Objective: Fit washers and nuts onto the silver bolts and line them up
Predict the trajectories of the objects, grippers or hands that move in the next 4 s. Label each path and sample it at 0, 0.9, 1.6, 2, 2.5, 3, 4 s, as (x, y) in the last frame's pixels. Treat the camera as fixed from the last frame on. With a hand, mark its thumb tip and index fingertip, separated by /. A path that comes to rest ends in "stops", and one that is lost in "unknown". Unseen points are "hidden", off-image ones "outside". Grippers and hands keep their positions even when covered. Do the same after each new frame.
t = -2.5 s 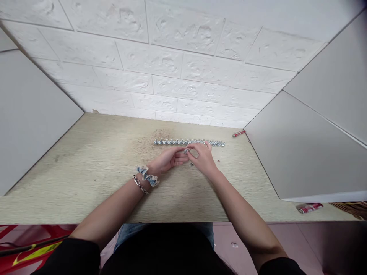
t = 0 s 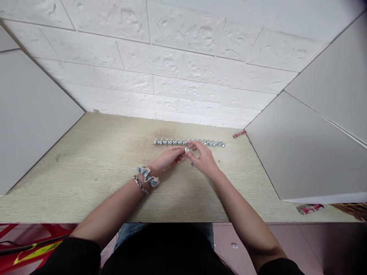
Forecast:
silver nut: (193, 163) (191, 162) (192, 151) (189, 148) stops
right hand: (187, 153)/(186, 147) (191, 164)/(191, 165) (192, 155)/(189, 152) (190, 150)/(187, 146) (189, 151)/(186, 148) (190, 148)/(192, 155) (189, 151)/(187, 150)

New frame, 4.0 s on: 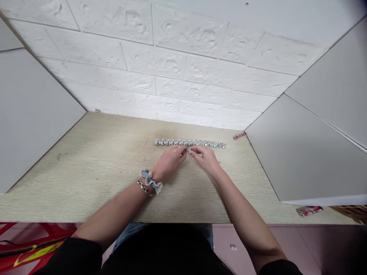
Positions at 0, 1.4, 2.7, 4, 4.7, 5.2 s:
right hand: (190, 152)/(188, 151) (190, 150)/(191, 156) (191, 150)/(189, 151) (190, 150)/(193, 157) (189, 152)/(187, 149) (191, 149)/(192, 160)

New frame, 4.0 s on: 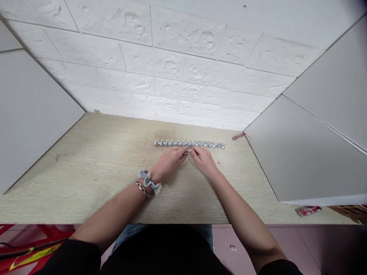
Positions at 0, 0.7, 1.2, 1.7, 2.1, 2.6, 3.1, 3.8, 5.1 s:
right hand: (189, 150)/(192, 157) (189, 153)/(186, 150) (190, 150)/(192, 160) (190, 151)/(187, 147) (190, 151)/(187, 152) (193, 149)/(195, 161) (189, 152)/(185, 148) (189, 153)/(193, 162) (188, 151)/(194, 165)

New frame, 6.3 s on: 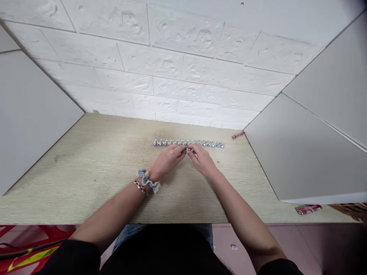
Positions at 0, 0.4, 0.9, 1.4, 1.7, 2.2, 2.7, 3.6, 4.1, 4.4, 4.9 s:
right hand: (187, 152)/(186, 151) (186, 152)/(191, 161) (187, 153)/(184, 149) (187, 151)/(189, 159) (185, 154)/(191, 163) (189, 151)/(186, 150) (188, 152)/(186, 151) (189, 152)/(186, 149) (188, 153)/(186, 149) (188, 152)/(188, 154) (189, 151)/(188, 151)

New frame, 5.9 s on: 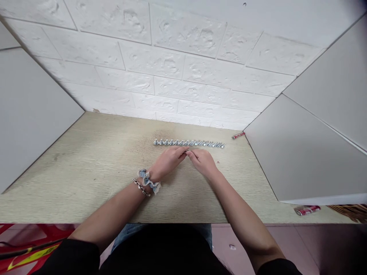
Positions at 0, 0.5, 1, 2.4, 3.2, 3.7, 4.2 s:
right hand: (187, 152)/(192, 161) (189, 153)/(185, 150) (188, 154)/(186, 152) (188, 152)/(190, 159) (188, 152)/(187, 155) (188, 150)/(187, 155) (187, 153)/(187, 151)

